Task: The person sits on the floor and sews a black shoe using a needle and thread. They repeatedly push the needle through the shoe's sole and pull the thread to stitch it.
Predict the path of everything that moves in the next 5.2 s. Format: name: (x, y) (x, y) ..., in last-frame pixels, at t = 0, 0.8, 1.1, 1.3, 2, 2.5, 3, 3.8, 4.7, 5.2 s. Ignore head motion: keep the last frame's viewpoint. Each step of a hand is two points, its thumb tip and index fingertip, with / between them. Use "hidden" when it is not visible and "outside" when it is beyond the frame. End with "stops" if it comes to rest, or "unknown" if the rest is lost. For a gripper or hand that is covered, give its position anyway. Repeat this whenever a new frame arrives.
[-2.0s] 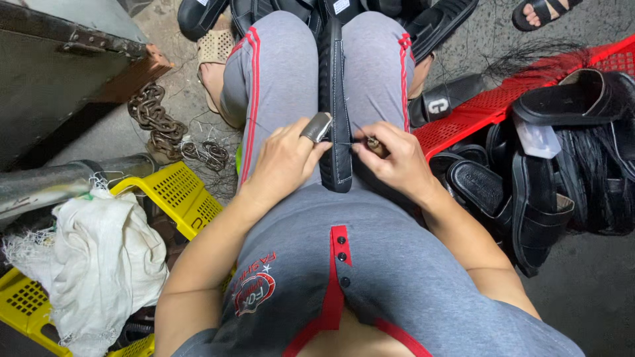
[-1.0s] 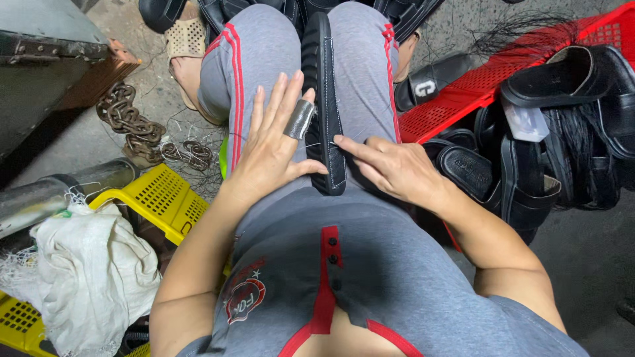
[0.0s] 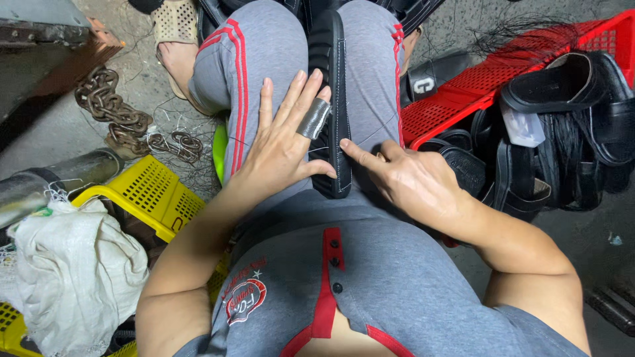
wooden-handled stitching awl: (375, 157) (351, 146) (350, 153) (353, 151) (381, 155) (378, 158) (370, 167) hidden (385, 122) (365, 148)
thin sewing thread: (319, 149) (314, 164) (312, 170) (319, 148) (344, 149) (349, 149) (347, 154) (419, 144) (344, 139) (316, 147)
left hand: (338, 176)/(329, 90) (325, 165)/(311, 131) (306, 174)/(312, 152) (315, 155)/(320, 147) (305, 148)/(295, 159) (336, 152)/(308, 172) (338, 169)/(312, 182) (295, 158)/(303, 157) outside/(292, 7) (328, 164)/(321, 73)
right hand: (374, 168)/(343, 144) (345, 159)/(329, 146) (348, 162)/(331, 153) (358, 154)/(336, 151) (406, 175)/(378, 157) (378, 170)/(369, 156) (369, 176)/(364, 165) unknown

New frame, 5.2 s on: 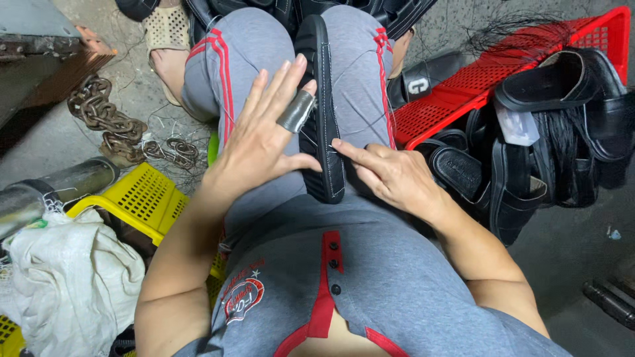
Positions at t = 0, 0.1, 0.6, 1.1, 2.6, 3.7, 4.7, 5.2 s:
wooden-handled stitching awl: (359, 154) (360, 153) (365, 149) (347, 150) (356, 165) hidden (357, 129) (361, 147)
thin sewing thread: (310, 155) (310, 155) (308, 151) (307, 147) (337, 152) (342, 152) (335, 141) (309, 136)
left hand: (323, 170)/(312, 82) (322, 176)/(314, 82) (325, 176)/(312, 80) (305, 161)/(285, 162) (305, 141)/(286, 157) (292, 175)/(269, 179) outside/(271, 5) (321, 165)/(308, 75)
right hand: (360, 167)/(338, 142) (359, 165)/(337, 141) (358, 165)/(334, 139) (339, 161)/(324, 150) (363, 176)/(350, 160) (573, 209)/(589, 215) (355, 142)/(346, 123) (363, 158)/(339, 134)

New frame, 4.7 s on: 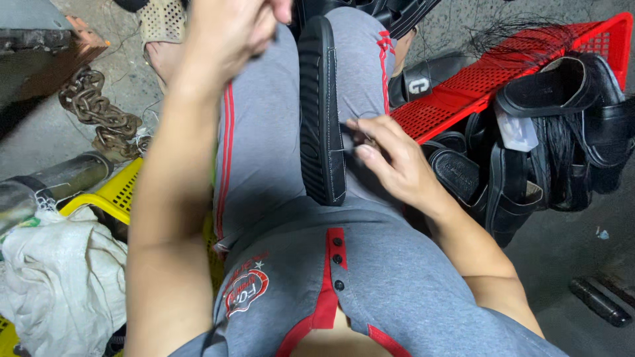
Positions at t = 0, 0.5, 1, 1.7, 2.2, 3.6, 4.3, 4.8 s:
wooden-handled stitching awl: (359, 138) (363, 155) (365, 150) (346, 156) (355, 152) (368, 169) (378, 180) (373, 164)
thin sewing thread: (337, 151) (311, 145) (310, 153) (308, 167) (311, 151) (338, 157) (339, 161) (339, 156)
left hand: outside/(273, 10) (322, 173)/(311, 85) (326, 176)/(314, 81) (303, 175)/(310, 169) (306, 152)/(300, 157) (278, 273)/(282, 268) (311, 267)/(312, 228) (312, 169)/(295, 171)
right hand: (357, 152)/(348, 131) (364, 166)/(341, 142) (361, 165)/(336, 142) (341, 162)/(333, 134) (354, 163)/(332, 149) (367, 179)/(361, 165) (385, 186)/(377, 175) (365, 169)/(367, 146)

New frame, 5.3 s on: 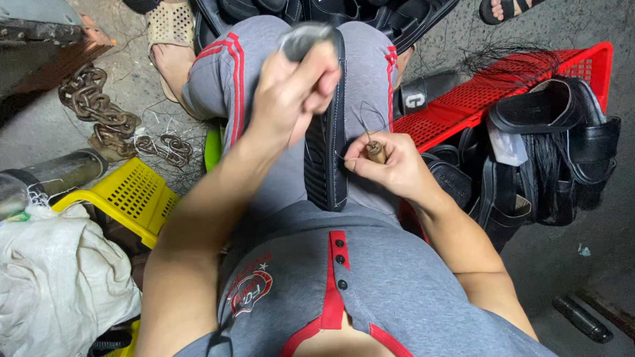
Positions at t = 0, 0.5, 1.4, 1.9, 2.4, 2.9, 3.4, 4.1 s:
black sandal with ribbed sole: (326, 119) (326, 119) (327, 118) (325, 117) (327, 118) (326, 127) (327, 132) (329, 125)
wooden-handled stitching awl: (375, 150) (367, 148) (373, 151) (357, 147) (358, 145) (351, 157) (349, 165) (400, 181)
thin sewing thread: (342, 157) (348, 150) (360, 123) (360, 123) (360, 123) (312, 158) (314, 162) (355, 168)
left hand: (331, 56)/(335, 82) (295, 13)/(282, 29) (327, 175)/(326, 83) (327, 172)/(322, 80) (323, 174)/(322, 80) (298, 170)/(282, 177) (311, 163)/(309, 161) (297, 141)/(292, 154)
right hand: (346, 164)/(351, 164) (358, 157)/(355, 132) (363, 168)/(346, 138) (349, 155)/(336, 136) (355, 158)/(336, 137) (346, 169)/(329, 155) (350, 168)/(329, 161) (401, 185)/(382, 146)

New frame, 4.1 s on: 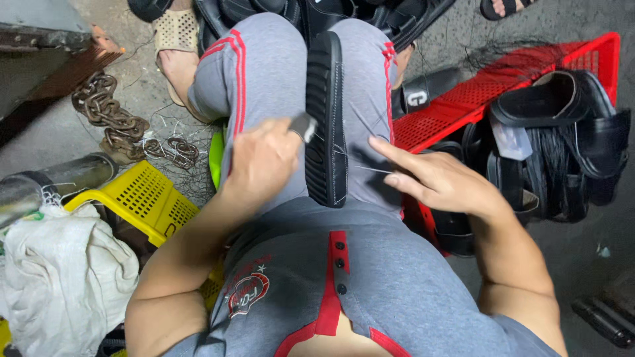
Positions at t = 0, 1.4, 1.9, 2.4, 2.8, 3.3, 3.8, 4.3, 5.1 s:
wooden-handled stitching awl: (395, 174) (366, 166) (369, 160) (371, 154) (401, 111) (365, 147) (369, 146) (353, 139) (352, 139)
thin sewing thread: (349, 161) (348, 155) (391, 152) (342, 137) (342, 142) (316, 133) stops
left hand: (293, 135)/(288, 148) (336, 177)/(317, 174) (287, 148)/(298, 148) (357, 15)/(353, 56) outside/(287, 24) (333, 167)/(321, 77) (334, 169)/(325, 78) (331, 167)/(317, 74) (313, 133)/(307, 133)
right hand: (396, 178)/(376, 139) (364, 176)/(359, 164) (548, 172)/(536, 141) (344, 161)/(348, 162) (393, 120)/(388, 101) (362, 159)/(347, 135) (365, 160)/(346, 135) (346, 149)/(333, 129) (354, 148)/(336, 137)

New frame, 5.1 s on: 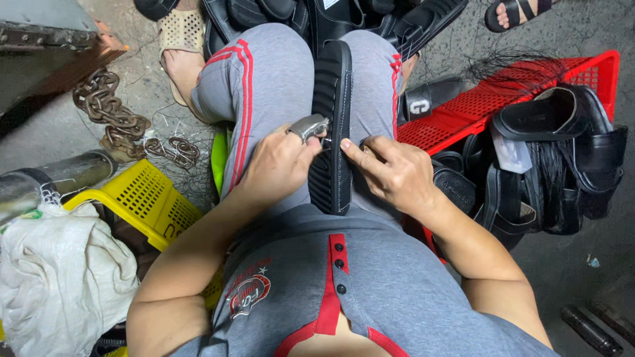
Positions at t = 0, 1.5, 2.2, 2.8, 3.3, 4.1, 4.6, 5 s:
wooden-handled stitching awl: (360, 148) (351, 147) (386, 157) (370, 168) (372, 172) (376, 168) (371, 169) (376, 166)
thin sewing thread: (326, 142) (313, 151) (345, 145) (349, 151) (350, 157) (343, 147) (344, 151) (348, 148)
left hand: (321, 141)/(315, 140) (310, 145)/(307, 149) (313, 131)/(310, 135) (327, 145)/(317, 152) (318, 169)/(310, 180) (306, 192)/(279, 204) (304, 183)/(285, 194) (313, 177)/(307, 183)
right hand: (361, 157)/(344, 146) (346, 155)/(333, 146) (407, 173)/(382, 153) (372, 179)/(364, 163) (372, 177)/(362, 163) (370, 175)/(364, 165) (367, 175)/(361, 166) (370, 174)/(365, 163)

